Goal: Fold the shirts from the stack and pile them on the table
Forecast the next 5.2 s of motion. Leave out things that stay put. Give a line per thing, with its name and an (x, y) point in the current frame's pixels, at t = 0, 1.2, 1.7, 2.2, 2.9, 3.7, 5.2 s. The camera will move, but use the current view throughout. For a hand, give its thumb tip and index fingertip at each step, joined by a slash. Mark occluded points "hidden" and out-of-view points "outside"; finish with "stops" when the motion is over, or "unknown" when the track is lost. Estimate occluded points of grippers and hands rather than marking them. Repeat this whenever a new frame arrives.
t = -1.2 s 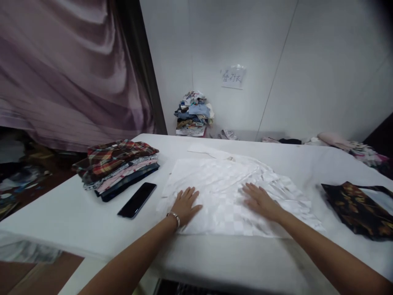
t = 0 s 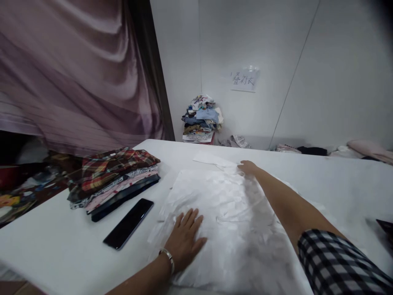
white checkered shirt: (227, 215) (251, 241) (254, 245) (260, 233) (260, 249) (263, 236) (279, 256)
left hand: (203, 238)/(203, 217) (213, 226)/(217, 205) (265, 203)/(261, 199) (199, 184)/(202, 179) (187, 215)/(199, 210) (191, 191)/(197, 186) (163, 220)/(172, 215)

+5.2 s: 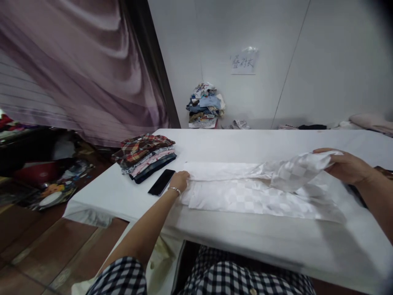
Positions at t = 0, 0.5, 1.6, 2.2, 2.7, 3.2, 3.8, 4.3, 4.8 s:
white checkered shirt: (261, 188) (250, 187) (253, 188) (252, 190) (251, 188) (244, 189) (239, 186) (235, 184) (235, 184)
left hand: (182, 180)/(188, 178) (255, 170)/(251, 166) (232, 164)/(234, 165) (207, 179)/(200, 174) (192, 163)/(189, 164) (193, 162)/(191, 160) (229, 178)/(231, 176) (255, 189)/(256, 190) (232, 177)/(227, 170)
right hand: (319, 158)/(314, 152) (263, 155)/(252, 144) (284, 167)/(280, 167) (279, 164)/(282, 168) (282, 162)/(288, 167) (275, 161)/(280, 164) (279, 180)/(278, 183) (288, 179)/(282, 176) (266, 173)/(263, 167)

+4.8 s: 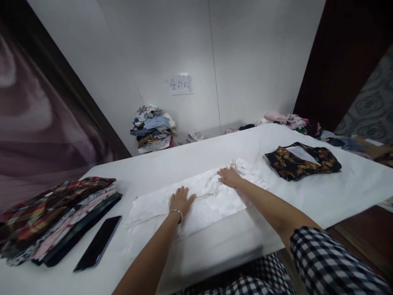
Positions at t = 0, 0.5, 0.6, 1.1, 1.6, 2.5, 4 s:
white checkered shirt: (196, 201) (197, 202) (195, 201) (196, 203) (198, 204) (201, 200) (210, 198)
left hand: (193, 195)/(187, 189) (202, 185)/(198, 178) (214, 181)/(211, 173) (235, 175)/(230, 171) (237, 173)/(235, 168) (198, 182)/(198, 177) (140, 242)/(141, 246)
right hand: (219, 179)/(217, 173) (235, 163)/(237, 166) (234, 165)/(236, 165) (238, 165)/(237, 160) (236, 162)/(235, 159) (234, 174)/(230, 168) (194, 202)/(192, 203)

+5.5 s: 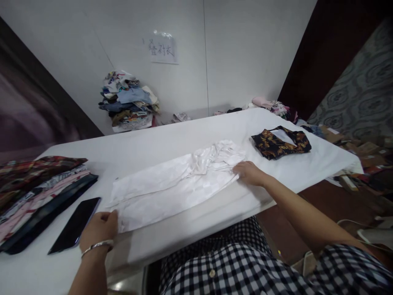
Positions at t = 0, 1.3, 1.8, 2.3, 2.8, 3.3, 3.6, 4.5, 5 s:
white checkered shirt: (181, 182) (182, 180) (183, 180) (186, 177) (185, 179) (187, 180) (194, 177) (206, 173) (206, 172)
left hand: (117, 211)/(113, 218) (113, 205)/(110, 205) (118, 212)/(117, 214) (143, 194)/(143, 188) (134, 195)/(136, 193) (123, 196)/(108, 203) (125, 199)/(116, 204) (179, 170)/(177, 168) (174, 184)/(171, 177)
right hand: (241, 176)/(233, 172) (230, 176)/(225, 176) (221, 173)/(220, 169) (212, 168)/(206, 165) (210, 168)/(205, 166) (190, 180)/(190, 169) (170, 186)/(171, 171) (177, 163)/(165, 169) (177, 165)/(169, 173)

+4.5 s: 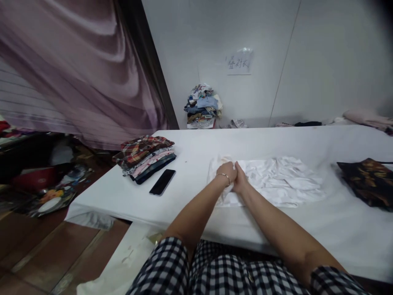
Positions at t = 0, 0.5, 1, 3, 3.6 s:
white checkered shirt: (261, 182) (261, 181) (260, 180) (252, 180) (261, 179)
left hand: (234, 169)/(232, 167) (226, 180)/(224, 173) (231, 187)/(230, 185) (219, 164)/(215, 164) (228, 171)/(225, 169)
right hand: (234, 162)/(223, 164) (233, 164)/(225, 169) (236, 174)/(234, 171) (230, 165)/(225, 165) (250, 176)/(246, 168)

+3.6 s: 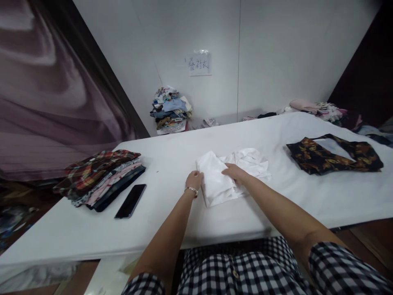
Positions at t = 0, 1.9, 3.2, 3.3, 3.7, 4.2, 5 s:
white checkered shirt: (232, 174) (227, 179) (226, 174) stops
right hand: (222, 173)/(217, 166) (257, 162)/(260, 154) (260, 166)/(254, 164) (258, 162)/(252, 162) (252, 166)/(256, 173) (260, 174)/(263, 178) (258, 171)/(253, 170)

